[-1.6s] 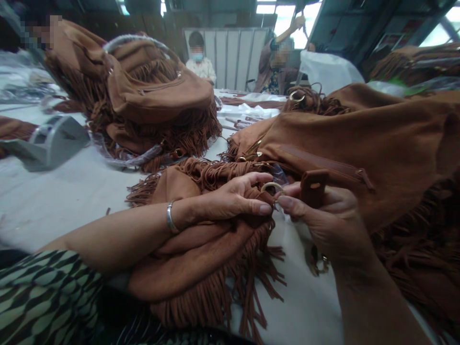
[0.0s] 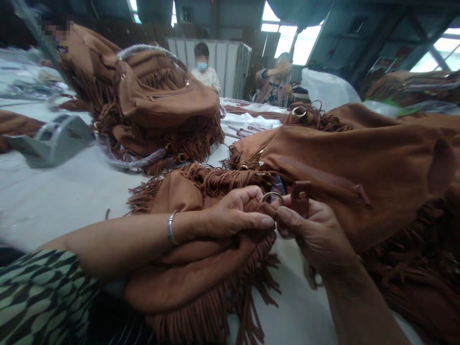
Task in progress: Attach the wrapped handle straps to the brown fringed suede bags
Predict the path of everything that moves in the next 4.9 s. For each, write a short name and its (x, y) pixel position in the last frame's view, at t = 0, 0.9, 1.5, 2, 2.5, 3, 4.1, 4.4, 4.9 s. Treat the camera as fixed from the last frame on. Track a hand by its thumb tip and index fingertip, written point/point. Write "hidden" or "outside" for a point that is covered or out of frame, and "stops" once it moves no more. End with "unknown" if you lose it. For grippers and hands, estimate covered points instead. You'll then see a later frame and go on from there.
brown fringed suede bag: (200, 254) (203, 260) (205, 261) (196, 265) (182, 242) (190, 228) (194, 221) (193, 221) (190, 226)
plastic-wrapped handle strap: (289, 198) (293, 205) (302, 211) (301, 206) (294, 214) (277, 203) (273, 206) (270, 205) (269, 209)
left hand: (277, 223)/(258, 208) (276, 199)/(283, 229) (284, 207)/(288, 226) (314, 214)/(291, 234) (284, 242)/(277, 219) (265, 230)/(261, 213) (263, 234)/(259, 218) (263, 233)/(257, 217) (265, 249)/(264, 230)
right hand: (274, 208)/(274, 209) (279, 208)/(281, 217) (322, 198)/(295, 206) (292, 215)/(289, 215) (285, 219)/(290, 226) (270, 212)/(274, 221) (270, 201)/(275, 222) (268, 204)/(274, 224) (269, 211)/(283, 230)

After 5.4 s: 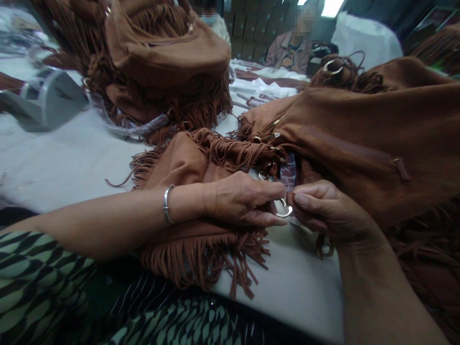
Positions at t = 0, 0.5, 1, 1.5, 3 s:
brown fringed suede bag: (201, 199) (200, 200) (202, 201) (200, 205) (191, 195)
plastic-wrapped handle strap: (290, 185) (287, 182) (291, 179) (290, 177) (316, 224)
left hand: (284, 227)/(275, 209) (282, 216)/(278, 198) (277, 207)/(285, 185) (272, 205)/(283, 183) (257, 265)/(262, 257)
right hand: (294, 196)/(298, 214) (290, 201)/(290, 218) (287, 194)/(294, 216) (286, 188)/(297, 210) (328, 168)/(312, 170)

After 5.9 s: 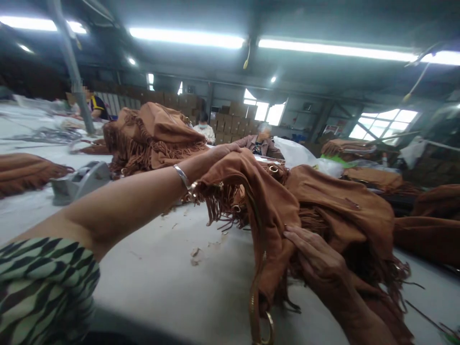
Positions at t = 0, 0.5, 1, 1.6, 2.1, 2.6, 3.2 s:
brown fringed suede bag: (266, 220) (200, 269) (203, 262) (201, 267) (200, 271) (204, 278) (210, 261)
left hand: (247, 153)/(252, 161) (236, 189)/(237, 178) (231, 211)/(244, 198) (234, 221)/(246, 217) (235, 223)/(246, 219) (233, 223)/(242, 215) (236, 221)/(242, 213)

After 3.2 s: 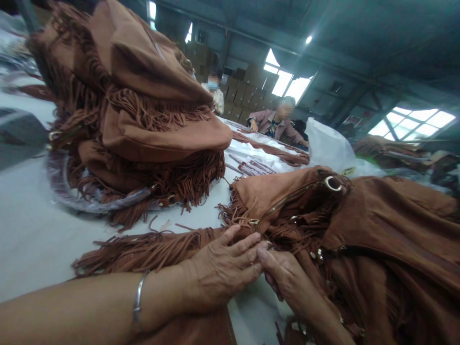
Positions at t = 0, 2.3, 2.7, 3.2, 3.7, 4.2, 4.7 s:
brown fringed suede bag: (194, 326) (199, 242) (195, 341) outside stops
plastic-wrapped handle strap: hidden (391, 208) outside (292, 338) (259, 313) (276, 321) (249, 318)
left hand: (252, 281)/(266, 263) (253, 266)/(237, 263) (279, 260)/(267, 269) (276, 274)/(268, 269) (258, 253)/(254, 267) (274, 281)/(275, 274) (270, 253)/(255, 268)
right hand: (258, 251)/(268, 283) (436, 40)/(418, 60) (313, 271)/(296, 232) outside/(270, 323) (253, 326)/(253, 334) (265, 330)/(258, 333) outside/(250, 336)

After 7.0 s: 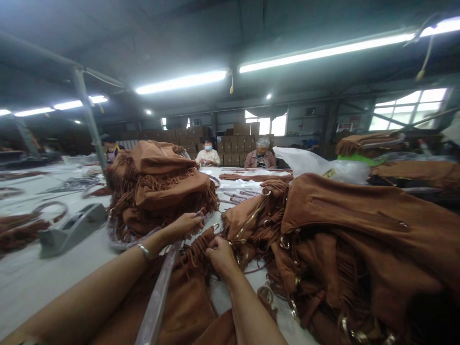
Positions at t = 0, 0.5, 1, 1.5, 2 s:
brown fringed suede bag: (187, 307) outside outside outside outside
plastic-wrapped handle strap: (160, 292) (133, 331) (173, 329) (115, 325) (119, 340)
left hand: (207, 217)/(203, 226) (203, 227)/(202, 232) (201, 224)/(198, 229) (186, 217)/(186, 224) (189, 212)/(195, 222)
right hand: (206, 242)/(208, 243) (223, 221)/(217, 225) (200, 225)/(200, 223) (209, 215)/(204, 216) (197, 225)/(198, 214)

